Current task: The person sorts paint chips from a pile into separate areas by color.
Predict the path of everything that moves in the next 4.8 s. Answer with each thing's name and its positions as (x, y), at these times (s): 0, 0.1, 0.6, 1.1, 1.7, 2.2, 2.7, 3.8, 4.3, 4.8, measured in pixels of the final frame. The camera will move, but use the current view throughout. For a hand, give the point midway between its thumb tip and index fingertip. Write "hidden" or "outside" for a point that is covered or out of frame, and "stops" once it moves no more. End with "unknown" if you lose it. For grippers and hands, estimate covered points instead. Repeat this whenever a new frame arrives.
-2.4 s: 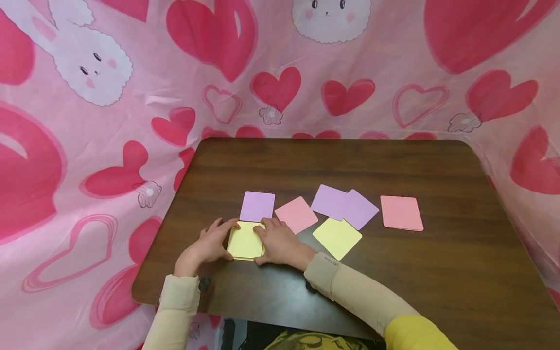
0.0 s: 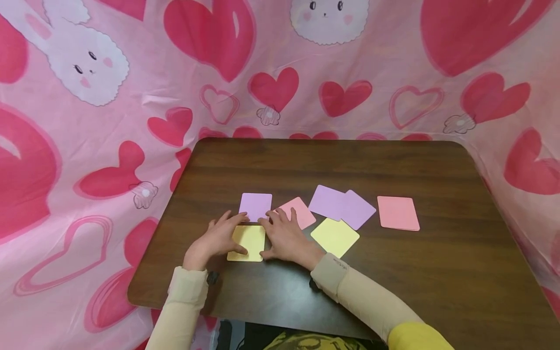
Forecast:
pink paint chip: (296, 214) (296, 214) (296, 214) (296, 217) (297, 218) (297, 217) (296, 217) (296, 216) (299, 214) (309, 204)
left hand: (248, 237) (252, 234) (277, 220) (290, 220) (291, 223) (291, 223) (291, 223) (289, 223) (290, 222) (298, 211)
right hand: (258, 239) (263, 235) (290, 211) (302, 213) (300, 214) (300, 215) (299, 216) (299, 217) (304, 214) (318, 209)

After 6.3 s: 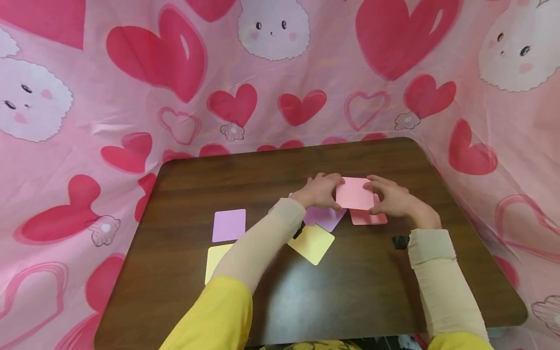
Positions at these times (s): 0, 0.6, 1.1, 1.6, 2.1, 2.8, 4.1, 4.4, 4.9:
pink paint chip: (355, 193) (367, 202) (367, 207) stops
left hand: (345, 197) (358, 207) (359, 213) (358, 214) (358, 214) (347, 202) (291, 209) stops
right hand: (367, 200) (379, 208) (378, 212) (378, 213) (377, 215) (371, 200) (311, 202) (304, 208) (303, 213)

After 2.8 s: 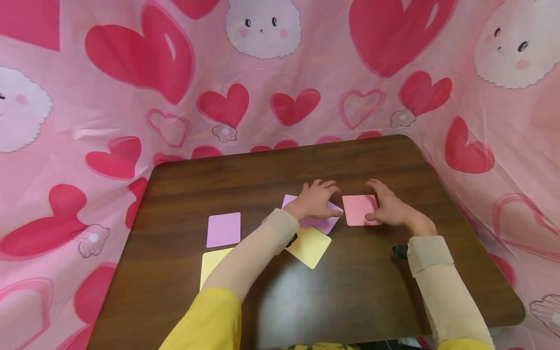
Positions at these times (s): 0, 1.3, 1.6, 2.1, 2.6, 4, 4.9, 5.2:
purple paint chip: (292, 202) (294, 212) (292, 212) (291, 212) (290, 210) (276, 205) (231, 211) (222, 216)
left hand: (343, 203) (286, 211) (286, 211) (287, 212) (285, 212) (268, 208) (223, 214) (214, 220)
right hand: (367, 201) (306, 204) (299, 210) (298, 215) (298, 214) (288, 210) (242, 215) (231, 222)

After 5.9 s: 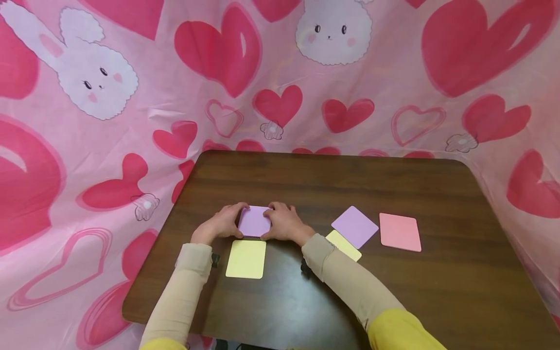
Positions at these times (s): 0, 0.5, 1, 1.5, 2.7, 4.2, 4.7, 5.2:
purple paint chip: (255, 221) (253, 221) (254, 221) (254, 222) (267, 223) stops
left hand: (245, 223) (244, 225) (245, 226) (247, 224) (315, 206) (352, 221) (348, 219) (345, 217)
right hand: (260, 228) (260, 229) (260, 229) (261, 227) (351, 200) (363, 231) (360, 227) (357, 227)

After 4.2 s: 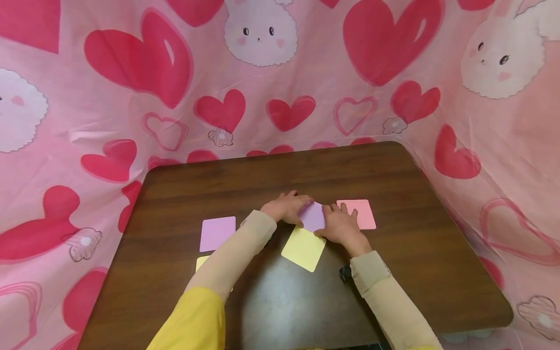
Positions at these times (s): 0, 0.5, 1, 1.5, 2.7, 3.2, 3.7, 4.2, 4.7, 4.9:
purple paint chip: (312, 216) (310, 216) (306, 214) (305, 214) (305, 212) (300, 207) (284, 199) (256, 201) (225, 210) (218, 214)
left hand: (309, 215) (306, 214) (302, 212) (301, 213) (296, 217) (291, 211) (274, 204) (244, 208) (214, 215) (207, 219)
right hand: (320, 222) (317, 220) (314, 219) (314, 221) (315, 219) (312, 212) (296, 206) (267, 208) (237, 215) (229, 220)

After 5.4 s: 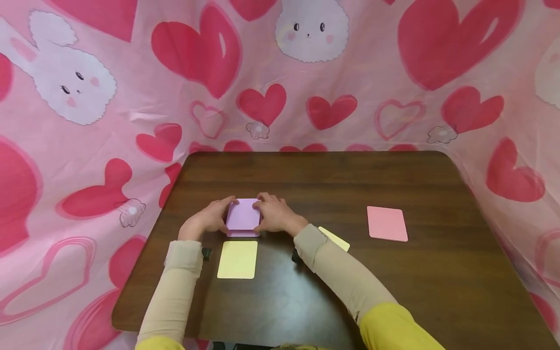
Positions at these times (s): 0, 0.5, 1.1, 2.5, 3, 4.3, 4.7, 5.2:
yellow paint chip: (335, 240) (335, 240) (335, 240) (335, 240) (335, 240) (334, 252) stops
left hand: (234, 218) (234, 224) (234, 226) (291, 217) (315, 241) (318, 250) stops
right hand: (251, 221) (252, 227) (253, 229) (316, 218) (335, 244) (336, 260) stops

